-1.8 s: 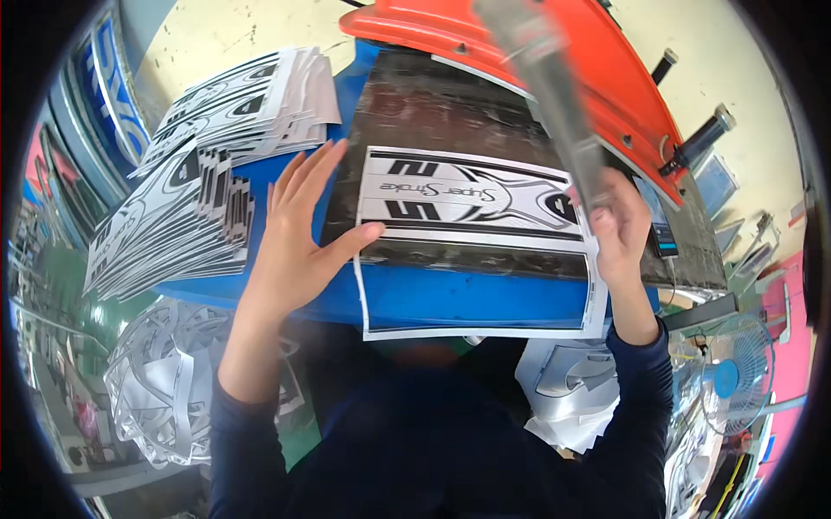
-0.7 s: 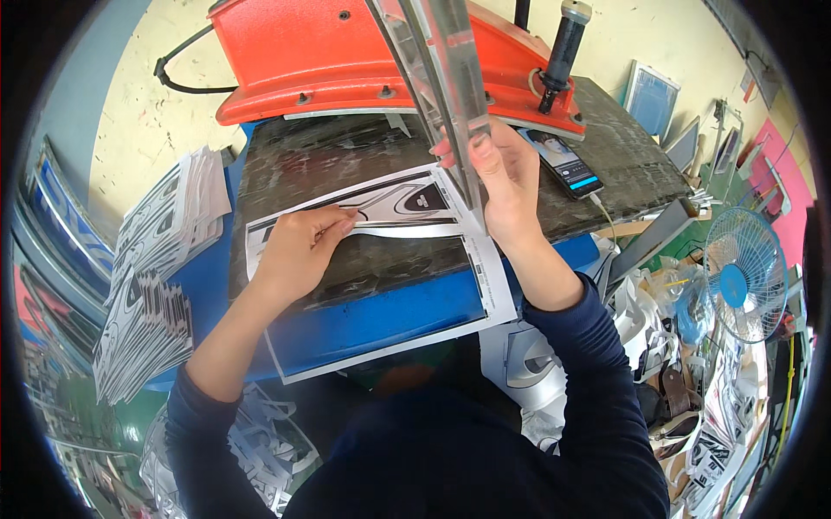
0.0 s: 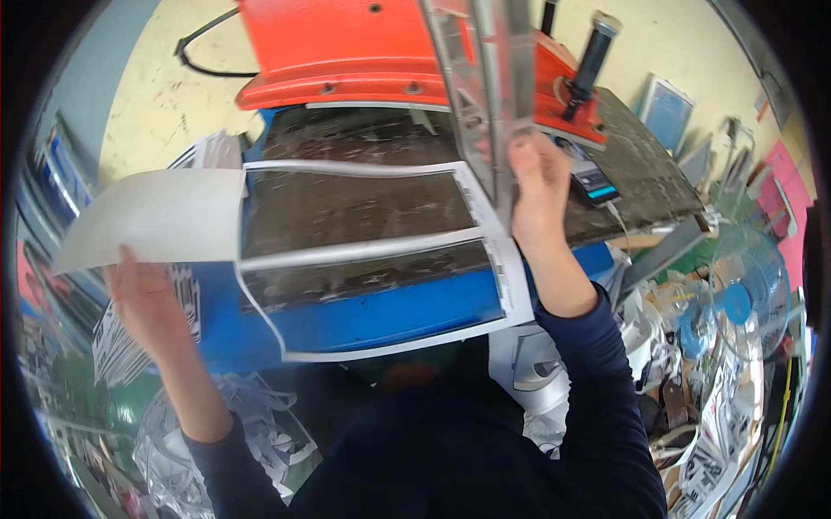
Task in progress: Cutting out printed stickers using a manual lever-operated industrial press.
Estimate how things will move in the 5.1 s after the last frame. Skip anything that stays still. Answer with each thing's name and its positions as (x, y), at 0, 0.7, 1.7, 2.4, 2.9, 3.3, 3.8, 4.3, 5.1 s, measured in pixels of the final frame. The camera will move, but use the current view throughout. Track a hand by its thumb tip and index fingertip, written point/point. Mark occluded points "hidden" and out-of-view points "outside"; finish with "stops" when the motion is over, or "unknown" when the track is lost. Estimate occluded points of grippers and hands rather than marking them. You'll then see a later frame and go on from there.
clear acrylic cutting die: (483, 91) (522, 61) (535, 68) (549, 88) (552, 87) (552, 88) (552, 75) (527, 69) (343, 211)
cut-out SuperStroke sticker: (156, 218) (131, 297) (125, 302) stops
white sticker sheet border: (377, 249) (377, 249) (118, 326) hidden hidden hidden hidden hidden hidden
printed SuperStroke sticker sheet: (166, 198) (166, 198) (166, 198) (166, 198) (173, 195) (164, 194) (316, 115) (366, 199) (362, 187)
left hand: (129, 253)/(115, 232) (135, 314)/(129, 310) unknown
right hand: (510, 139)/(492, 129) (565, 144)/(539, 127) (552, 179)/(531, 160) (616, 163)/(577, 134) (608, 174)/(561, 140) (604, 180)/(558, 144) (589, 186)/(550, 150) (563, 181)/(563, 143) (413, 262)/(415, 209)

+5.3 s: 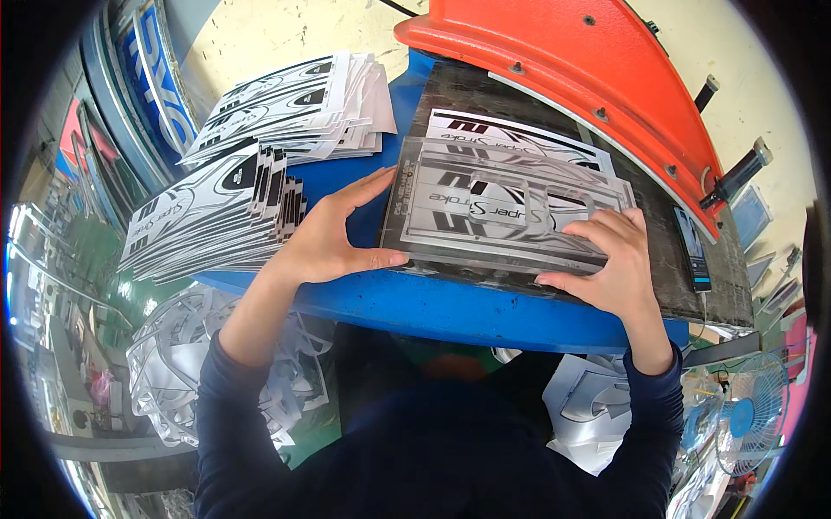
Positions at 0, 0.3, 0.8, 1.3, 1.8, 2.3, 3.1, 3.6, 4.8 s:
clear acrylic cutting die: (513, 208) (505, 211) (505, 213) (511, 224) (521, 228) (504, 232) (519, 229) (510, 225) hidden
left hand: (401, 265)/(392, 171) (398, 261)/(389, 174) (399, 264)/(394, 175) (378, 270)/(380, 177) (374, 272)/(371, 178) (372, 271)/(366, 179) stops
right hand: (546, 278)/(575, 237) (542, 284)/(570, 237) (551, 290)/(573, 233) (587, 298)/(626, 206) (584, 303)/(623, 216) unknown

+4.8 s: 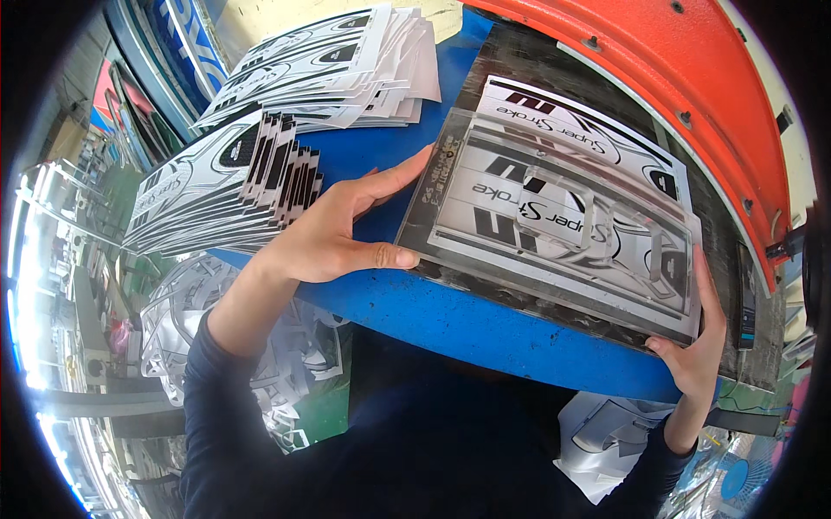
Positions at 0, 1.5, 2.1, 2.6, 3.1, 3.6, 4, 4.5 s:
clear acrylic cutting die: hidden (583, 246) (583, 239) (575, 261) stops
red press swing head: (675, 71) (675, 71) (675, 71) (675, 71) (675, 71) (654, 56) (655, 58) (675, 127)

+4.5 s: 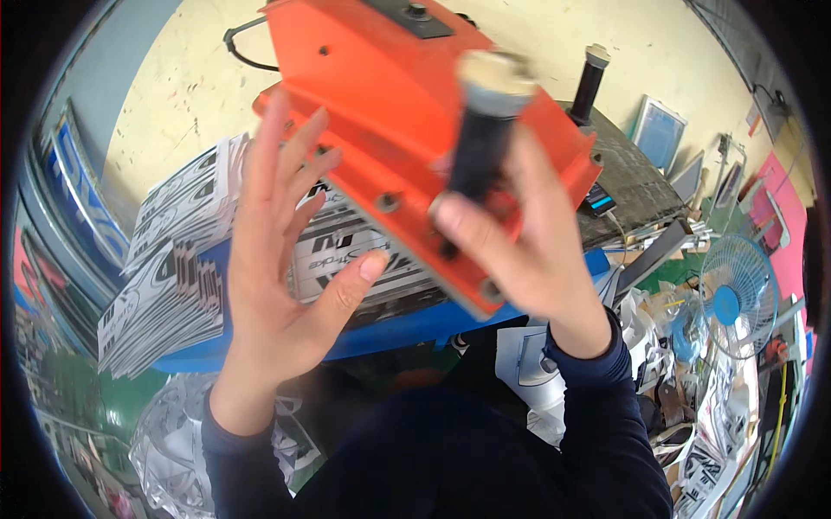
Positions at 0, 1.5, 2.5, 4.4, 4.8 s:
clear acrylic cutting die: (351, 259) (351, 259) (351, 259) (381, 218) (375, 188)
red press swing head: (415, 123) (377, 191) (406, 129) (418, 85) (418, 85)
left hand: (390, 266)/(277, 111) (146, 252)/(94, 229) (335, 338)/(283, 261) (235, 284)/(252, 224) (310, 266)/(305, 240)
right hand: (453, 206)/(469, 131) (526, 112)/(556, 66) (621, 106)/(572, 73) (432, 285)/(445, 227) (439, 264)/(457, 212)

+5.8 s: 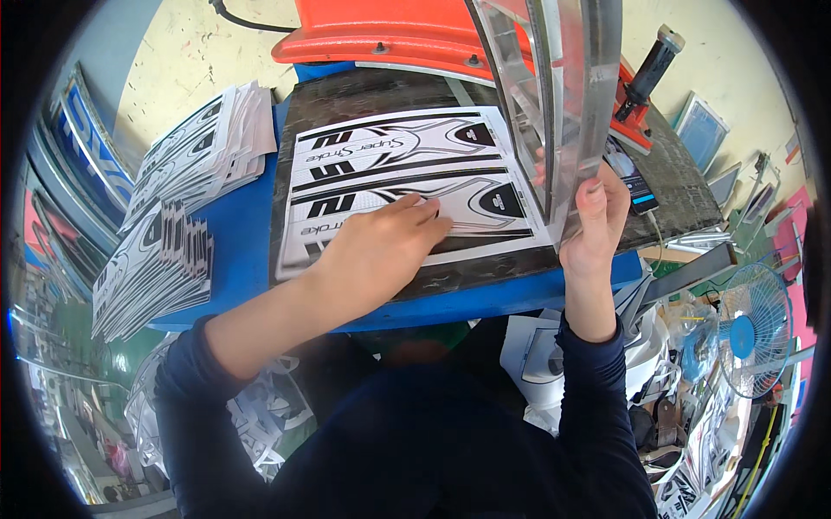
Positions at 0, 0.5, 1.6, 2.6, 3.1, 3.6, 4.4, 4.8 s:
clear acrylic cutting die: (552, 104) (560, 95) (563, 77) (395, 202) (403, 207) stops
printed SuperStroke sticker sheet: (405, 182) (405, 182) (401, 174) (408, 254) stops
cut-out SuperStroke sticker: (409, 221) (307, 146) (128, 258) stops
left hand: (428, 240)/(445, 217) (298, 166)/(294, 145) (384, 209)/(389, 160) (360, 380)/(356, 370) (369, 381)/(361, 363) (362, 382)/(351, 363) (369, 393)/(355, 366) (367, 388)/(352, 364)
right hand: (584, 186)/(548, 154) (594, 174)/(559, 141) (574, 207)/(570, 161) (428, 265)/(447, 206) (434, 268)/(447, 195) (592, 169)/(582, 143) (635, 165)/(607, 133) (592, 166)/(581, 148)

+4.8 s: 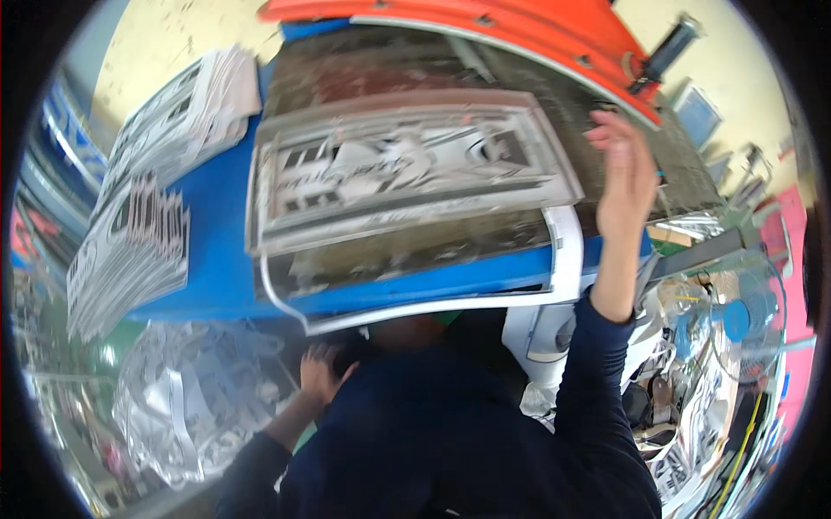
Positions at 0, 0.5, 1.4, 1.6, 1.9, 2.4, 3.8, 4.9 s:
clear acrylic cutting die: (405, 166) (405, 166) (405, 166) (405, 166) (405, 166) (401, 172) (399, 183) (394, 187)
left hand: (359, 369)/(342, 344) (350, 357)/(335, 328) (324, 350)/(319, 331) (314, 352)/(309, 337) (293, 395)/(298, 383) (304, 268)/(249, 158) unknown
right hand: (613, 136)/(600, 118) (580, 146)/(569, 129) (574, 163)/(572, 142) (578, 161)/(571, 138) (564, 166)/(563, 134) (537, 242)/(548, 126) (525, 230)/(537, 128) (513, 242)/(528, 124)

